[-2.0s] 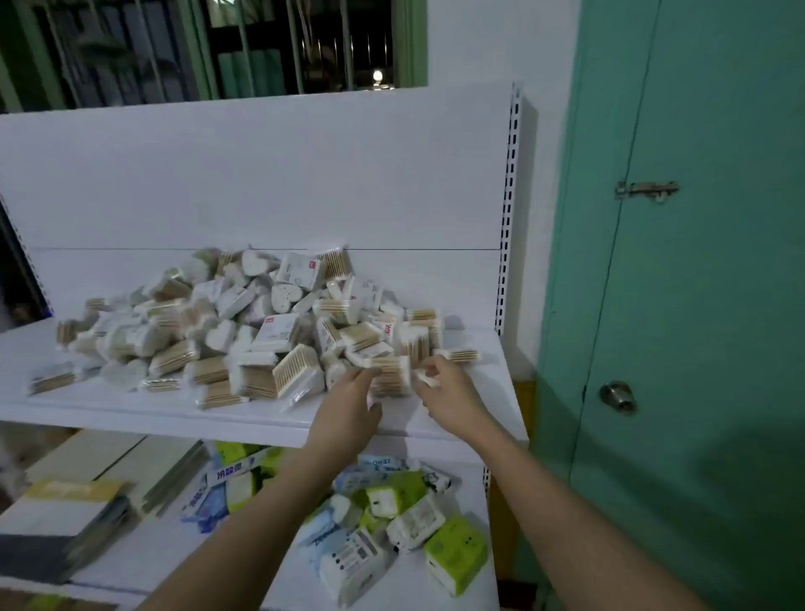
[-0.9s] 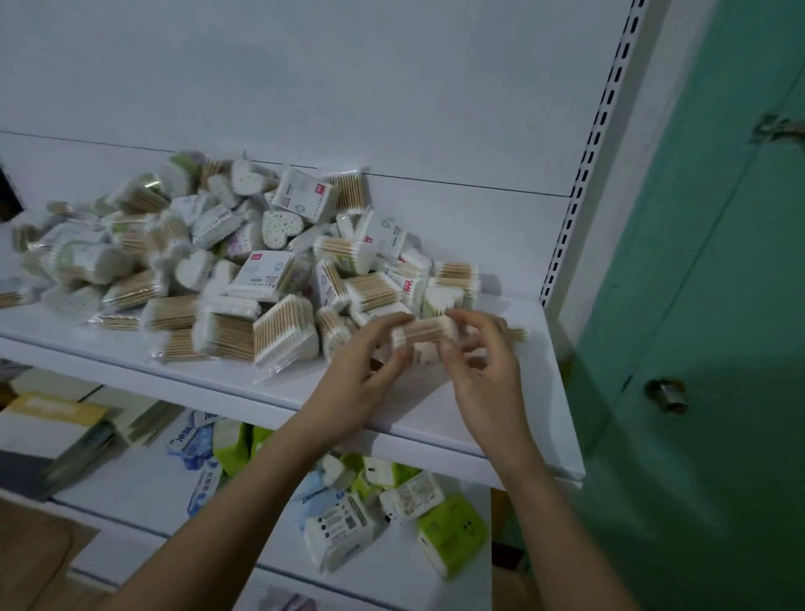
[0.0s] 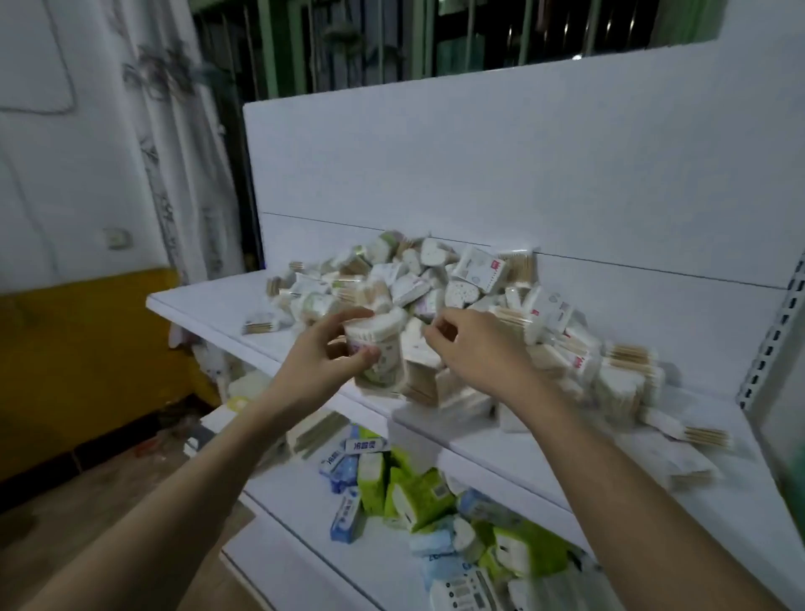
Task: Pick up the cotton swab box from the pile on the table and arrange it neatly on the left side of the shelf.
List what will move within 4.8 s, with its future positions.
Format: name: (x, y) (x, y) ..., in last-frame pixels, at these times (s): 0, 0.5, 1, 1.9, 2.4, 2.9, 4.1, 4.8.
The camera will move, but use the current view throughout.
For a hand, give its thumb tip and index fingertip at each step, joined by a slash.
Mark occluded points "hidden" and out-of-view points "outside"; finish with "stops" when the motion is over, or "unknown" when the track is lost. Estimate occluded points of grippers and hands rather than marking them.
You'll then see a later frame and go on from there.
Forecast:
heart-shaped cotton swab box: (375, 349) (144, 308) (169, 271) (265, 261) (271, 260) stops
heart-shaped cotton swab box: hidden hidden hidden (285, 272) (285, 272) (285, 272) (256, 258) (256, 256)
left hand: (377, 347)/(376, 315) (143, 306)/(145, 278) (168, 266)/(177, 252) (261, 266)/(263, 254) (268, 264)/(267, 252) (269, 259)/(272, 253) (252, 266)/(250, 245) (255, 253)/(251, 237)
right hand: (424, 324)/(439, 347) (210, 306)/(231, 318) (219, 280)/(223, 290) (251, 283)/(263, 283) (249, 280)/(264, 275) (284, 247)/(287, 241) (271, 279)/(280, 272) (270, 280)/(278, 274)

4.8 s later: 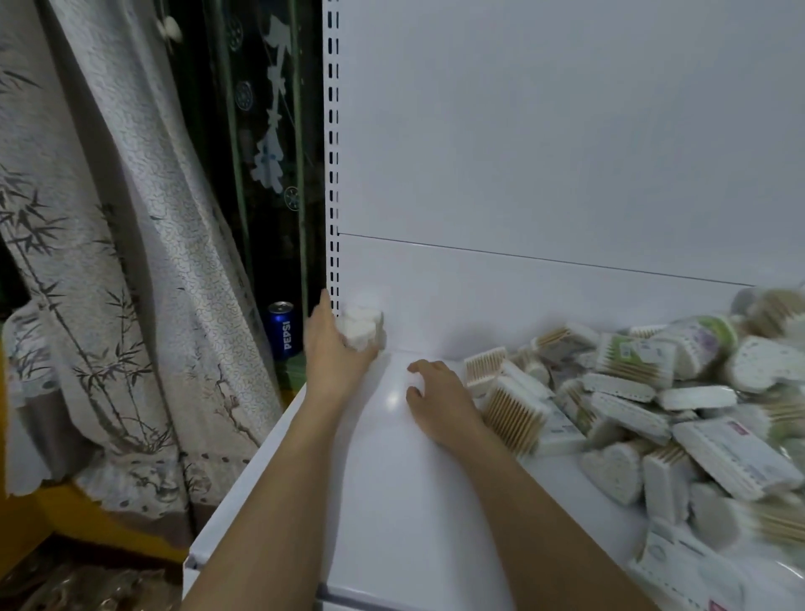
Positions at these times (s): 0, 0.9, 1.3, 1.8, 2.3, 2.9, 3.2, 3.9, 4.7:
heart-shaped cotton swab box: hidden (784, 363) (772, 353) (718, 327) (510, 321) (414, 317) (408, 334) (407, 331) (405, 328)
flat cotton swab packet: (514, 413) (514, 413) (514, 413) (514, 413) (514, 413) (514, 413) (532, 407) hidden hidden
left hand: (382, 334)/(340, 294) (776, 375)/(755, 335) (771, 367)/(738, 319) (662, 334)/(719, 287) (507, 285)/(499, 300) (418, 316)/(411, 283) (410, 330)/(412, 301) (449, 319)/(453, 305) (643, 352)/(615, 313)
right hand: (414, 384)/(408, 364) outside outside (763, 321)/(723, 323) (527, 335)/(535, 309) (416, 381)/(405, 363) (414, 392)/(409, 379) (483, 321)/(469, 320) (765, 347)/(751, 347)

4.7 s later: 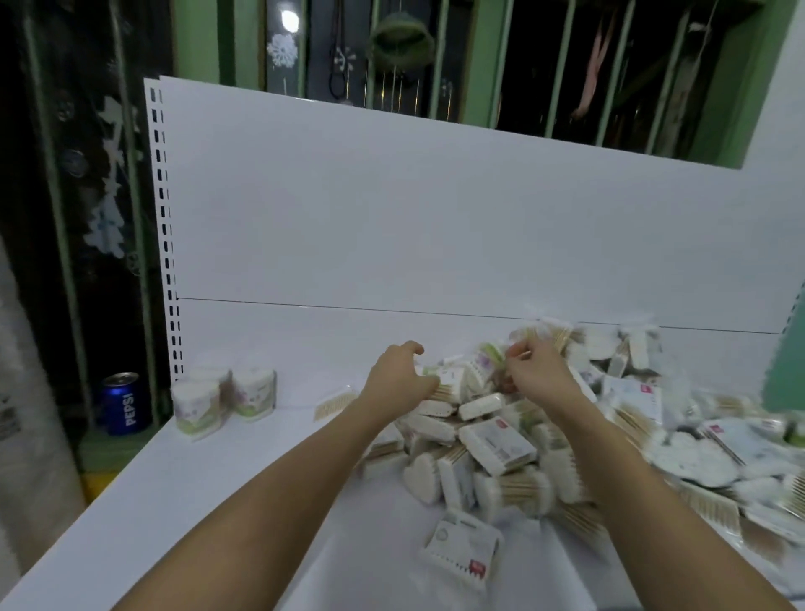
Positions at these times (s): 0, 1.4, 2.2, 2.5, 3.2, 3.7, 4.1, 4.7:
heart-shaped cotton swab box: (445, 384) (305, 380) (258, 405) (250, 401) (243, 405) stops
heart-shaped cotton swab box: (483, 367) (483, 367) (483, 367) (483, 367) (483, 367) (483, 367) (483, 367) (456, 335)
left hand: (436, 376)/(421, 347) (312, 401)/(290, 350) (250, 422)/(247, 398) (238, 415)/(235, 389) (349, 385)/(348, 376) (465, 378)/(448, 353) (461, 373)/(458, 348) (430, 312)/(413, 312)
right hand: (511, 362)/(504, 362) (300, 374)/(306, 369) (286, 433)/(280, 438) (283, 425)/(276, 430) (381, 358)/(372, 364) (492, 356)/(493, 345) (482, 343)/(488, 350) (451, 344)/(431, 347)

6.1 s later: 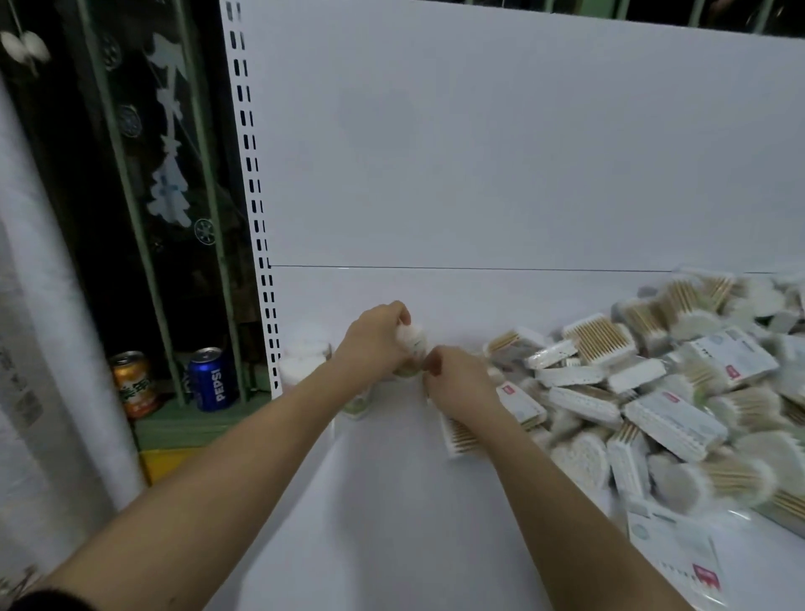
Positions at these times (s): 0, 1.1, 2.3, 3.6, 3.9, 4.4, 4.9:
heart-shaped cotton swab box: hidden hidden (510, 318) (409, 379) stops
left hand: (413, 354)/(407, 322) (509, 362)/(498, 333) (523, 294)/(521, 309) (417, 377)/(405, 350) (412, 386)/(397, 357) (427, 371)/(421, 353) (623, 367)/(626, 366)
right hand: (435, 374)/(429, 369) (564, 323)/(551, 331) (521, 346)/(518, 290) (427, 412)/(424, 408) (425, 409)/(424, 410) (458, 347)/(454, 360) (708, 339)/(707, 361)

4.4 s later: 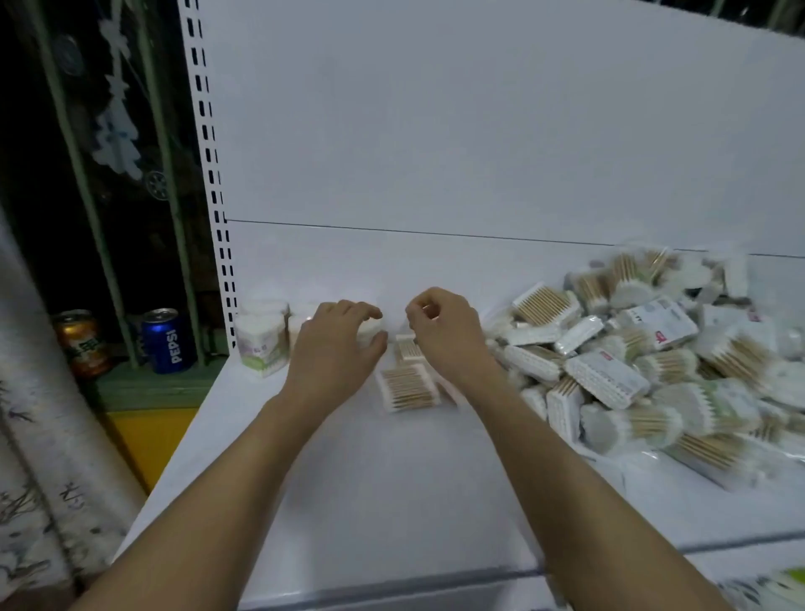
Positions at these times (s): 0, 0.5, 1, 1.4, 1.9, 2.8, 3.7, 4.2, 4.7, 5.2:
heart-shaped cotton swab box: (708, 408) (708, 408) (703, 402) (716, 346) (656, 328) (249, 362) (256, 358) stops
heart-shaped cotton swab box: (633, 428) (633, 428) (633, 428) (633, 428) (633, 428) (633, 428) (633, 428) (633, 428) (643, 429) (697, 377)
left hand: (382, 328)/(377, 312) (557, 322)/(560, 321) (751, 427)/(711, 374) (751, 385)/(745, 331) (722, 355)/(679, 283) (270, 381)/(235, 341) (382, 342)/(369, 324) (567, 425)/(545, 390) (638, 439)/(632, 397) (674, 385)/(654, 370)
right hand: (412, 305)/(407, 318) (634, 300)/(631, 319) (747, 367)/(746, 377) (795, 331)/(774, 344) (696, 327)/(693, 298) (299, 392)/(300, 403) (375, 355)/(372, 356) (619, 376)/(615, 372) (686, 430)/(661, 398) (728, 372)/(706, 322)

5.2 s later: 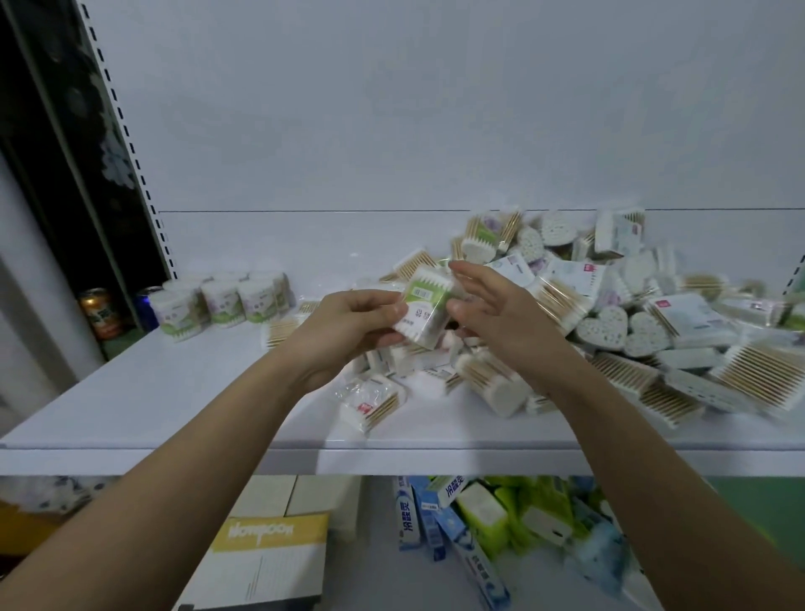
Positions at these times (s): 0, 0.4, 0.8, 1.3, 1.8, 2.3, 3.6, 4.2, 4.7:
heart-shaped cotton swab box: (425, 306) (363, 288) (248, 291) (193, 314) (187, 313) hidden (212, 311) (212, 311) hidden
heart-shaped cotton swab box: (357, 350) (357, 350) (357, 350) (357, 350) (357, 350) (357, 350) (357, 350) (346, 317) (275, 315)
left hand: (403, 313)/(410, 305) (327, 268)/(337, 264) (250, 290)/(242, 252) (192, 327)/(204, 288) (202, 305)/(207, 290) (240, 274)/(247, 264) (335, 341)/(336, 325) (334, 301)/(338, 286) (276, 299)/(265, 286)
right hand: (450, 302)/(446, 262) (383, 304)/(376, 294) (291, 324)/(293, 307) (212, 322)/(210, 317) (201, 321)/(204, 331) (249, 286)/(246, 289) (401, 342)/(391, 338) (380, 336)/(370, 319) (272, 334)/(284, 299)

